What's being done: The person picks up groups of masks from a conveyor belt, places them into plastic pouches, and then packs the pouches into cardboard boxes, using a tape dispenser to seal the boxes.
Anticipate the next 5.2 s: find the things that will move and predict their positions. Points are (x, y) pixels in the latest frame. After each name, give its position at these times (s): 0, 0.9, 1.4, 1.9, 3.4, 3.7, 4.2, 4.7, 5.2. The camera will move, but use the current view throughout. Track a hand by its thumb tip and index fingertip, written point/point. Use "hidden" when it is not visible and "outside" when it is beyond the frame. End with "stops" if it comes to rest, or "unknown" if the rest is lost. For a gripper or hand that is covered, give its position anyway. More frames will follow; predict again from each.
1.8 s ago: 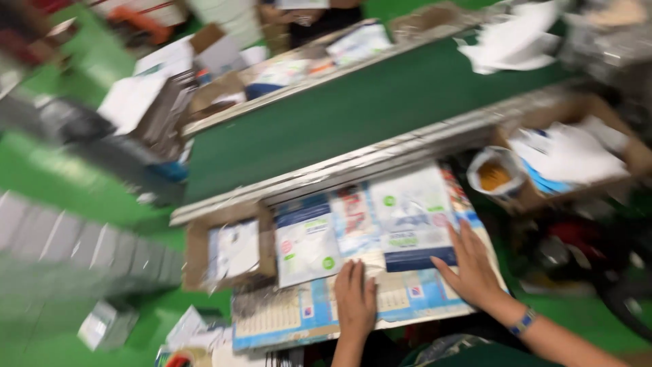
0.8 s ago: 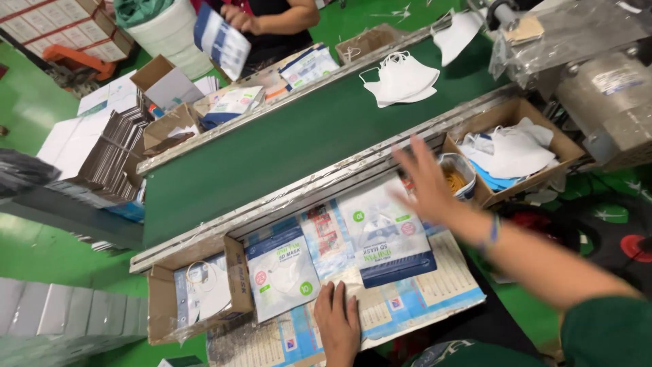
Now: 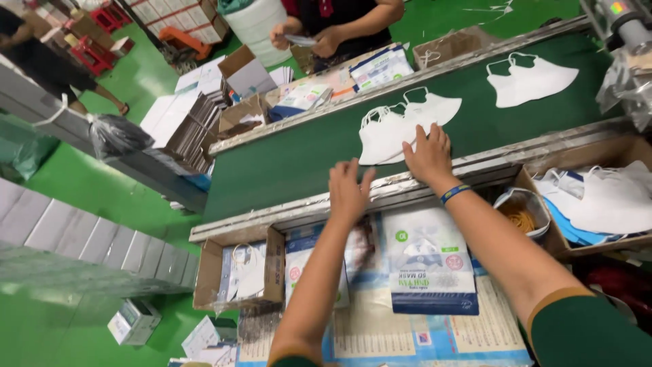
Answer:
bunch of white masks: (389, 138) (341, 264) (323, 333) (335, 347) (350, 366) outside outside outside (407, 364)
single white mask: (434, 109) (435, 115) (395, 240) hidden hidden hidden hidden hidden hidden
white and blue mask pouch: (430, 259) (430, 259) (430, 259) (430, 259) (430, 259) (430, 259) (430, 259) (420, 278) (426, 285)
left hand: (372, 175)/(356, 164) (329, 275)/(319, 244) (326, 339)/(291, 278) (347, 366)/(296, 298) outside/(338, 345) (337, 357)/(334, 350) outside/(448, 320) outside/(461, 341) (404, 342)/(409, 319)
right hand: (402, 146)/(417, 128) (441, 111)/(451, 105) (403, 249)/(402, 232) (384, 350)/(369, 322) outside/(375, 350) (455, 322)/(447, 312) (449, 328)/(445, 315) (434, 306)/(425, 295) (434, 308)/(427, 302)

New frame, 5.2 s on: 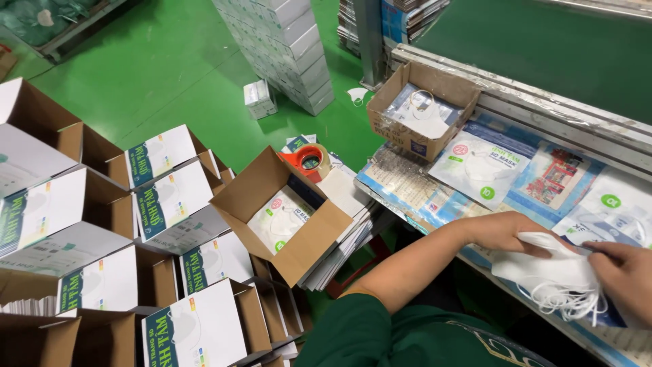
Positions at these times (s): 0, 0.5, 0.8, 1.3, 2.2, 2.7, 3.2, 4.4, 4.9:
bunch of white masks: (548, 273) (507, 260) (500, 257) (532, 274) hidden hidden hidden hidden hidden
white and blue mask pouch: (611, 234) (592, 266) (583, 256) (568, 291) (569, 302) (553, 355) (550, 318) (495, 144) (495, 144)
left hand: (545, 258)/(565, 247) (525, 249)/(525, 243) (515, 250)/(517, 249) (509, 247)/(528, 235) (510, 285)/(535, 286) (517, 362)/(526, 361) (546, 300)/(541, 295) (543, 229)/(549, 190) (544, 219)/(550, 188)
right hand: (589, 256)/(580, 248) (527, 259)/(541, 236) (522, 266)/(533, 240) (565, 257)/(559, 238) (510, 289)/(516, 256) (547, 342)/(548, 324) (565, 307)/(565, 300) (625, 238)/outside outside

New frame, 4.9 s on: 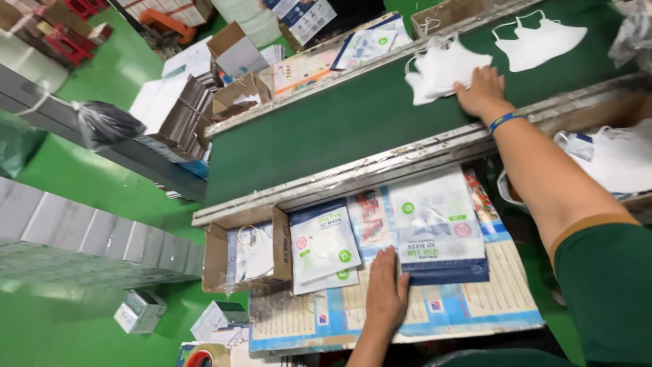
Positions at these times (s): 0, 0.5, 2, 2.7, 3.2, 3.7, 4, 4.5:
bunch of white masks: (446, 71) (386, 119) (410, 344) (472, 366) (479, 358) (440, 331) (425, 337) (401, 331)
white and blue mask pouch: (438, 224) (438, 224) (438, 224) (460, 232) (455, 238) (480, 283) (492, 307) (432, 277)
left hand: (406, 273)/(389, 248) (367, 137)/(349, 142) (404, 333)/(387, 294) (451, 346)/(454, 316) (476, 345)/(473, 312) (422, 312)/(427, 289) (417, 312)/(421, 291) (405, 308)/(408, 293)
right hand: (453, 84)/(479, 66) (394, 128)/(413, 99) (424, 333)/(418, 319) (479, 292)/(486, 289) (464, 283)/(458, 265) (461, 289)/(448, 273) (447, 298)/(440, 279) (411, 329)/(405, 291)

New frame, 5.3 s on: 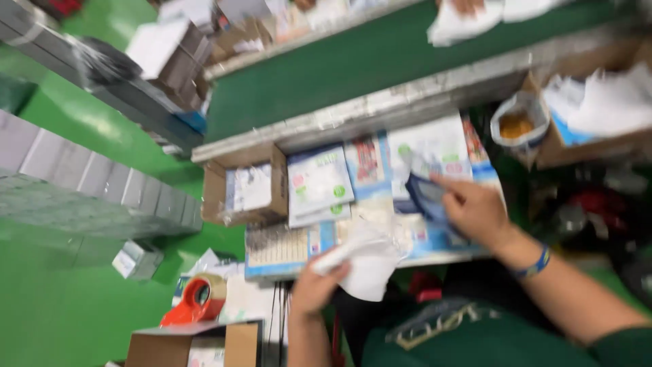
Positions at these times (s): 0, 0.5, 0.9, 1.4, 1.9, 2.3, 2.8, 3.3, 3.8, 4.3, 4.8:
bunch of white masks: (367, 257) (375, 271) (398, 253) hidden hidden hidden hidden hidden hidden hidden hidden
white and blue mask pouch: (433, 194) (420, 230) (422, 205) (433, 230) (466, 275) (439, 260) (438, 255) (347, 199) (320, 175) stops
bunch of white masks: hidden hidden hidden hidden hidden hidden hidden hidden (455, 27) (455, 27) outside
left hand: (347, 271)/(353, 254) (365, 264)/(369, 243) (392, 240)/(396, 234) (387, 263)/(399, 251) (428, 270)/(431, 260) (420, 252)/(414, 245) (409, 255)/(401, 256) (315, 172)/(318, 172) (362, 171)/(340, 151) (382, 196)/(371, 175) (385, 216)/(375, 203)
right hand: (446, 195)/(434, 178) (424, 223)/(409, 207) (406, 246)/(397, 219) (401, 282)/(395, 270) (452, 269)/(447, 258) (433, 245)/(434, 241) (446, 237)/(451, 240) (460, 202)/(453, 194) (458, 206)/(474, 180) (459, 205)/(474, 180) (452, 24)/outside

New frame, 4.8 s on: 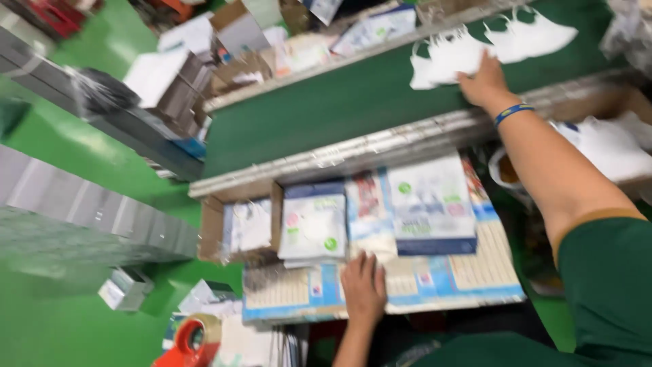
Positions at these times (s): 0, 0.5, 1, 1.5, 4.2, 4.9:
bunch of white masks: (448, 59) (383, 88) (386, 88) (359, 272) (313, 355) hidden
white and blue mask pouch: (432, 204) (432, 204) (432, 204) (432, 204) hidden (423, 297)
left hand: (381, 268)/(372, 254) (375, 194)/(365, 181) (385, 113)/(358, 104) (379, 281)/(366, 248) (370, 273)/(373, 262) (423, 320)/(425, 312)
right hand: (456, 75)/(484, 48) (393, 109)/(403, 104) (404, 100)/(410, 104) (410, 283)/(395, 254) unknown

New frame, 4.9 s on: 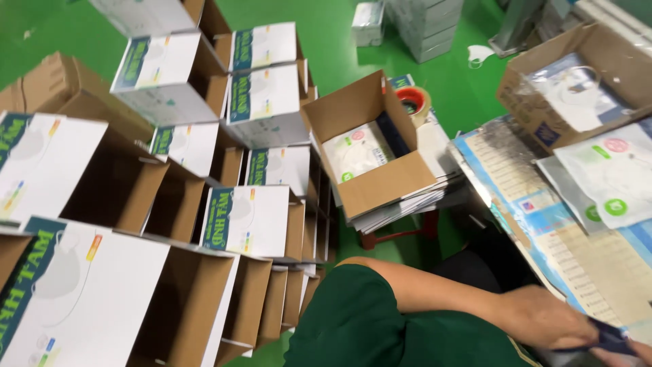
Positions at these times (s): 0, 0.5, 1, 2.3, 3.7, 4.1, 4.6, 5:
white and blue mask pouch: (609, 342) outside outside hidden hidden hidden hidden hidden
left hand: (583, 348)/(585, 344) (630, 346)/(627, 333) outside outside outside outside outside outside

